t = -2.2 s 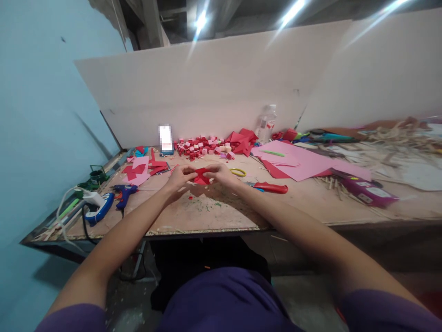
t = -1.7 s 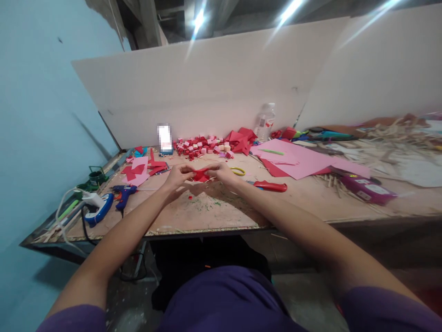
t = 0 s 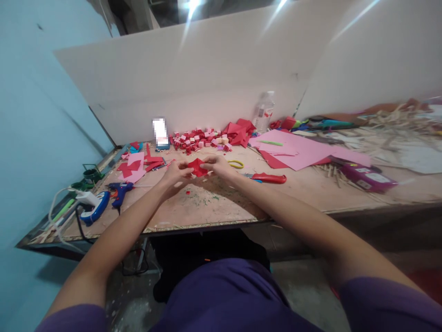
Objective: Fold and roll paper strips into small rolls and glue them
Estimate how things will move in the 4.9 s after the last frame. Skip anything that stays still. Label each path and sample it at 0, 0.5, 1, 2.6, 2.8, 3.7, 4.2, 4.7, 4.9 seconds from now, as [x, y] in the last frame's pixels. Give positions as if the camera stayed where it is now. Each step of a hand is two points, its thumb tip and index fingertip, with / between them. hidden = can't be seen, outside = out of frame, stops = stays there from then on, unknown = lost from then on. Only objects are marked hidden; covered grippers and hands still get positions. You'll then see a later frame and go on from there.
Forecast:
red folded paper piece: [198, 168] [198, 170] [197, 170] [196, 172] [195, 170] [194, 170] [195, 170] [199, 156] [196, 162]

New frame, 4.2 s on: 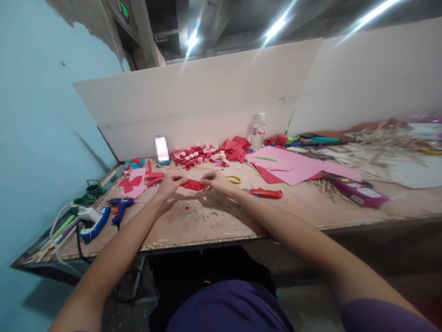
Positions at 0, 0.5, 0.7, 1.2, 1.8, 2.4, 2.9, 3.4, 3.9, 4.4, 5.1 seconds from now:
red folded paper piece: [193, 185] [197, 172] [194, 178] [197, 184] [195, 188] [194, 188] [195, 187] [194, 186] [198, 187] [196, 189] [196, 180]
left hand: [190, 178]/[188, 182] [193, 178]/[193, 182] [194, 180]/[192, 187] [195, 186]/[195, 189] [193, 183]/[197, 180] [194, 186]/[193, 184] [194, 182]/[194, 184] [195, 184]/[195, 188] [195, 184]/[194, 190] [194, 184]/[193, 191] [193, 181]/[193, 188]
right hand: [199, 182]/[200, 186] [199, 175]/[200, 179] [196, 180]/[195, 177] [200, 184]/[194, 179] [196, 185]/[195, 185] [196, 186]/[196, 187] [197, 185]/[193, 184] [194, 185]/[193, 186] [195, 182]/[197, 188] [196, 185]/[199, 189] [198, 173]/[198, 179]

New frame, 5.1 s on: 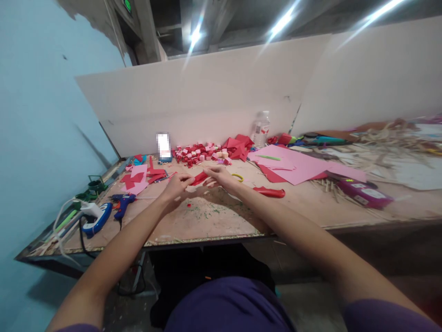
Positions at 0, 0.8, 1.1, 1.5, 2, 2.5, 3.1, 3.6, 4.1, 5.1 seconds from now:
left hand: [196, 179]/[195, 186] [196, 183]/[198, 182] [199, 182]/[198, 183] [198, 178]/[194, 180] [198, 180]/[197, 180] [197, 179]/[196, 180] [198, 181]/[194, 177] [196, 182]/[198, 177] [198, 182]/[197, 183] [195, 178]/[193, 177]
right hand: [201, 170]/[201, 177] [201, 180]/[200, 181] [202, 179]/[201, 182] [201, 178]/[200, 180] [202, 177]/[201, 179] [200, 178]/[200, 182] [199, 183]/[198, 186] [200, 178]/[199, 180] [199, 179]/[200, 183] [199, 178]/[200, 177]

